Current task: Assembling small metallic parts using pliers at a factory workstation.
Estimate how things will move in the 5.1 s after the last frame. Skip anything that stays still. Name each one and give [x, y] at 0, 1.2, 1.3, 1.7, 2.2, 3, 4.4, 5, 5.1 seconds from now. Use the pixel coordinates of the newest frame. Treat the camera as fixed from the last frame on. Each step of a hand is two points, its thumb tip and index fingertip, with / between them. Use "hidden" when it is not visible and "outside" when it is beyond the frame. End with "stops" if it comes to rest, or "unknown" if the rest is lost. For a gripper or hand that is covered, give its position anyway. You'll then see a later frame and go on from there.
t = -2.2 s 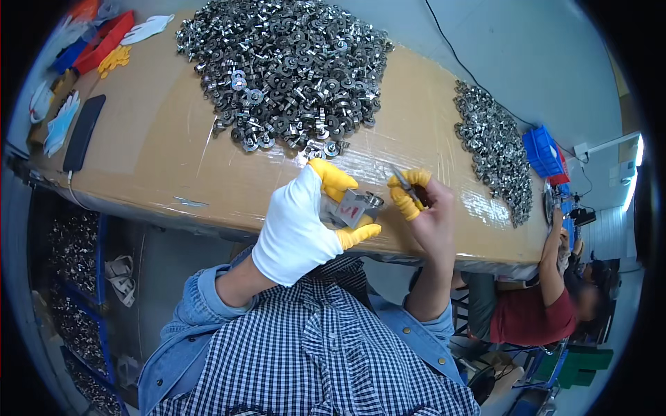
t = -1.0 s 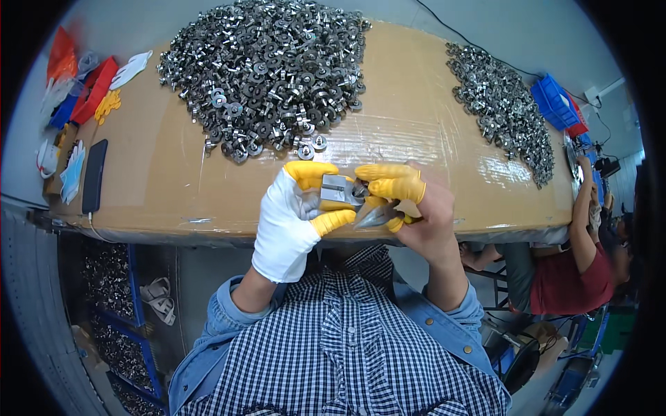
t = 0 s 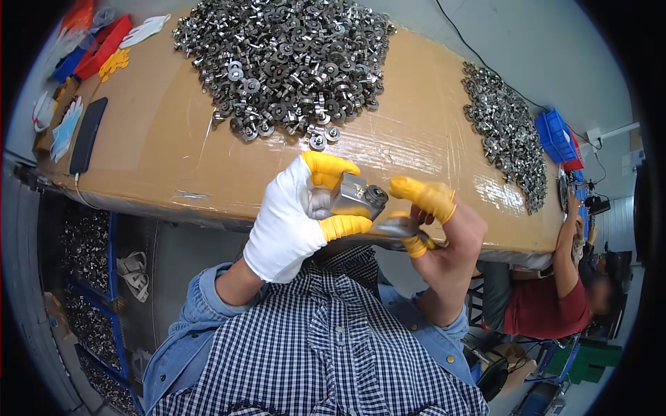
steel block jig with slot and hole: [355, 198] [328, 197] [324, 204] [295, 202] [315, 196] [335, 192] [347, 194] [320, 192] [313, 192]
needle-nose pliers: [401, 230] [380, 206] [371, 217] [376, 203] [505, 198] [394, 211] [420, 215] [430, 163] [406, 182]
small round metal coil with shaft: [376, 194] [344, 209] [337, 217] [346, 193] [330, 185] [353, 187] [366, 191] [338, 184] [332, 185]
left hand: [363, 225]/[351, 170] [329, 211]/[342, 169] [324, 210]/[338, 174] [337, 197]/[336, 161] [335, 192]/[348, 170] [347, 218]/[334, 150] [353, 222]/[339, 171] [343, 212]/[336, 158] [333, 209]/[326, 152]
right hand: [394, 225]/[402, 193] [403, 199]/[411, 189] [397, 207]/[402, 197] [388, 222]/[399, 206] [473, 186]/[507, 168] [369, 221]/[363, 184] [385, 210]/[391, 176] [382, 188]/[401, 155] [384, 199]/[407, 162]

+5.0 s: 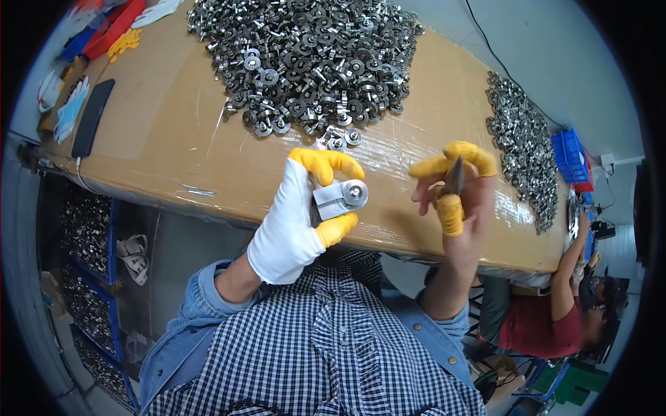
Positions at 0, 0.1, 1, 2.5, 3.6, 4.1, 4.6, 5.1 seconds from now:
steel block jig with slot and hole: [335, 200] [327, 199] [362, 195] [374, 223] [359, 241] [361, 249] [362, 257] [375, 222]
needle-nose pliers: [455, 181] [426, 197] [426, 227] [429, 210] [377, 283] [375, 302] [378, 313] [505, 358]
small round metal coil with shaft: [355, 192] [349, 193] [382, 194] [395, 220] [381, 241] [386, 252] [386, 261] [398, 220]
left hand: [357, 223]/[355, 165] [347, 219]/[345, 157] [368, 226]/[358, 167] [379, 252]/[368, 195] [361, 270]/[358, 217] [358, 280]/[360, 225] [361, 288]/[371, 237] [383, 255]/[368, 195]
right hand: [402, 203]/[425, 168] [401, 212]/[429, 176] [405, 221]/[427, 175] [396, 224]/[408, 206] [393, 249]/[401, 246] [386, 261]/[398, 257] [386, 275]/[398, 268] [437, 314]/[468, 291]

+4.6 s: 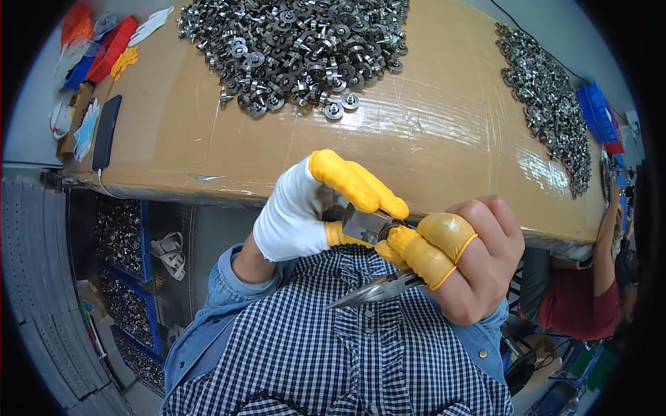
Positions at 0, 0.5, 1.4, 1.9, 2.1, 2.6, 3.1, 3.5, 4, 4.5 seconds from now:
steel block jig with slot and hole: [363, 225] [377, 185] [389, 184] [369, 189] [353, 179] [369, 176] [387, 182] [381, 166] [389, 177] [389, 186]
needle-nose pliers: [384, 288] [529, 351] [456, 150] [402, 109] [344, 110] [464, 176] [443, 173] [458, 231] [479, 172] [460, 185]
small round metal coil with shaft: [391, 228] [403, 180] [410, 171] hidden hidden hidden hidden hidden hidden hidden
small round metal coil with shaft: [350, 101] [350, 101] [350, 101] [350, 101] [367, 119] [431, 198] [415, 192] [403, 165] [411, 177] [407, 191]
left hand: [366, 259]/[369, 201] [390, 221]/[365, 156] [406, 211]/[369, 152] [375, 214]/[367, 163] [360, 207]/[353, 149] [371, 206]/[354, 139] [388, 219]/[378, 152] [387, 206]/[367, 133] [394, 211]/[377, 144] [392, 221]/[382, 157]
right hand: [392, 244]/[405, 235] [448, 289]/[483, 260] [419, 166]/[431, 151] [409, 129]/[402, 96] [366, 121]/[360, 92] [422, 187]/[420, 169] [420, 193]/[428, 153] [424, 231]/[436, 162] [427, 174]/[434, 137] [413, 193]/[425, 175]

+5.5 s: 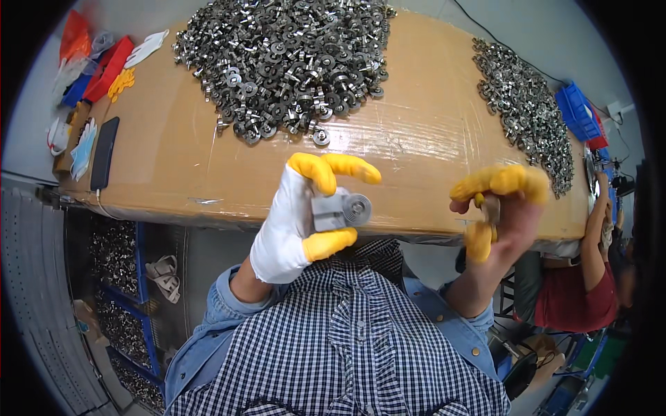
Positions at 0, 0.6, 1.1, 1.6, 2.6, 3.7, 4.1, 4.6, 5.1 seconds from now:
steel block jig with slot and hole: [335, 211] [314, 197] [322, 196] [354, 190] [359, 209] [347, 232] [351, 231] [363, 197] [365, 217]
needle-nose pliers: [490, 212] [381, 195] [402, 179] [400, 232] [420, 199] [369, 287] [374, 281] [411, 159] [470, 129]
small round metal coil with shaft: [357, 209] [332, 190] [337, 193] [368, 188] [377, 208] [370, 231] [374, 229] [378, 184] hidden
left hand: [355, 232]/[347, 185] [347, 211]/[338, 171] [355, 216]/[350, 179] [360, 225]/[355, 162] [365, 236]/[356, 186] [353, 257]/[348, 209] [362, 262]/[356, 210] [383, 219]/[349, 167] [376, 242]/[362, 194]
right hand: [463, 217]/[482, 198] [400, 204]/[413, 185] [420, 184]/[437, 174] [402, 224]/[404, 180] [382, 213]/[388, 193] [384, 241]/[383, 244] [375, 251]/[394, 235] [397, 174]/[413, 154] [443, 156]/[449, 132]

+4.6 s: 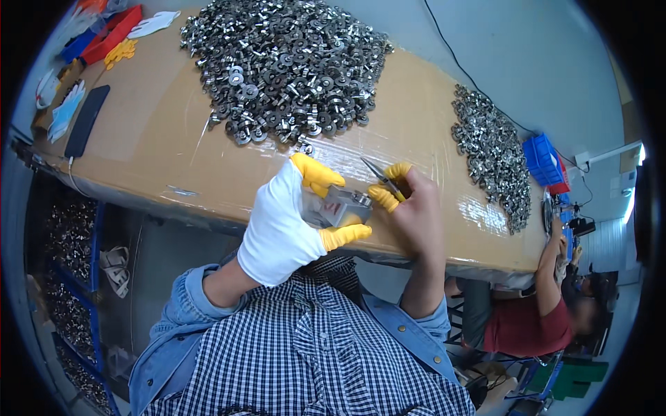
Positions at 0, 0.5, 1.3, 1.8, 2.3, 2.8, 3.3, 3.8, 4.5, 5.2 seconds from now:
steel block jig with slot and hole: [343, 208] [339, 229] [319, 200] [338, 215] [346, 213] [341, 208] [318, 207] [288, 204] [319, 217] [309, 222]
needle-nose pliers: [386, 182] [443, 163] [407, 187] [400, 216] [436, 211] [401, 264] [383, 218] [365, 222] [371, 214] [360, 228]
small round metal coil with shaft: [306, 150] [306, 150] [365, 188] [367, 224] [368, 215] [362, 208] [338, 220] [343, 217] [344, 215] [346, 205]
left hand: [358, 231]/[335, 179] [346, 253]/[339, 207] [328, 231]/[317, 180] [339, 240]/[336, 190] [352, 246]/[346, 188] [347, 238]/[336, 179] [325, 227]/[329, 177] [310, 221]/[314, 192] [346, 223]/[348, 186] [337, 217]/[333, 198]
right hand: [372, 194]/[388, 177] [415, 183]/[424, 163] [364, 197]/[365, 176] [371, 224]/[374, 212] [379, 231]/[396, 180] [372, 262]/[394, 206] [403, 212]/[415, 200] [381, 232]/[390, 219] [398, 195]/[406, 204] [361, 217]/[378, 185]

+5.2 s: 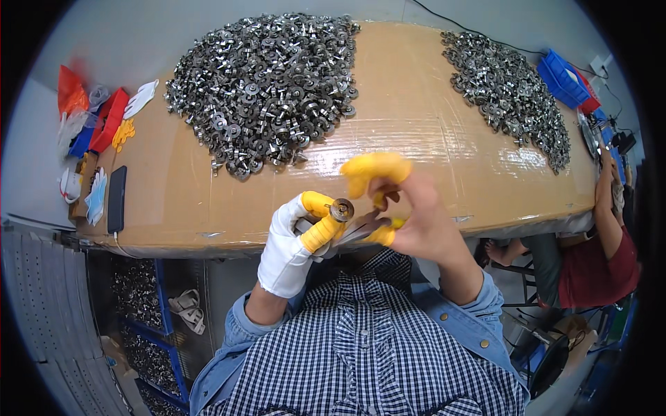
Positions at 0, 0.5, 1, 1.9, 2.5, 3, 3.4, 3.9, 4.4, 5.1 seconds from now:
steel block jig with slot and hole: [315, 235] [329, 208] [335, 208] [346, 225] [329, 247] [304, 226] [299, 221] [302, 222] [326, 216] [338, 220]
needle-nose pliers: [363, 229] [376, 210] [399, 239] [399, 202] [364, 294] [384, 210] [364, 205] [367, 213] [360, 256] [402, 239]
small round metal coil with shaft: [341, 210] [348, 201] [351, 201] [362, 219] [351, 241] [319, 214] [313, 211] [319, 218] [339, 209] [356, 213]
left hand: [339, 223]/[335, 205] [340, 234]/[329, 183] [346, 233]/[321, 183] [353, 248]/[336, 203] [345, 270]/[330, 227] [329, 243]/[321, 198] [331, 228]/[317, 193] [340, 230]/[325, 204] [345, 236]/[332, 178] [349, 253]/[328, 196]
right hand: [364, 216]/[367, 181] [362, 222]/[352, 190] [381, 229]/[379, 189] [369, 229]/[364, 206] [359, 252]/[365, 240] [394, 224]/[401, 193] [390, 211]/[397, 196] [386, 215]/[388, 199] [384, 217]/[382, 189] [383, 228]/[378, 201]

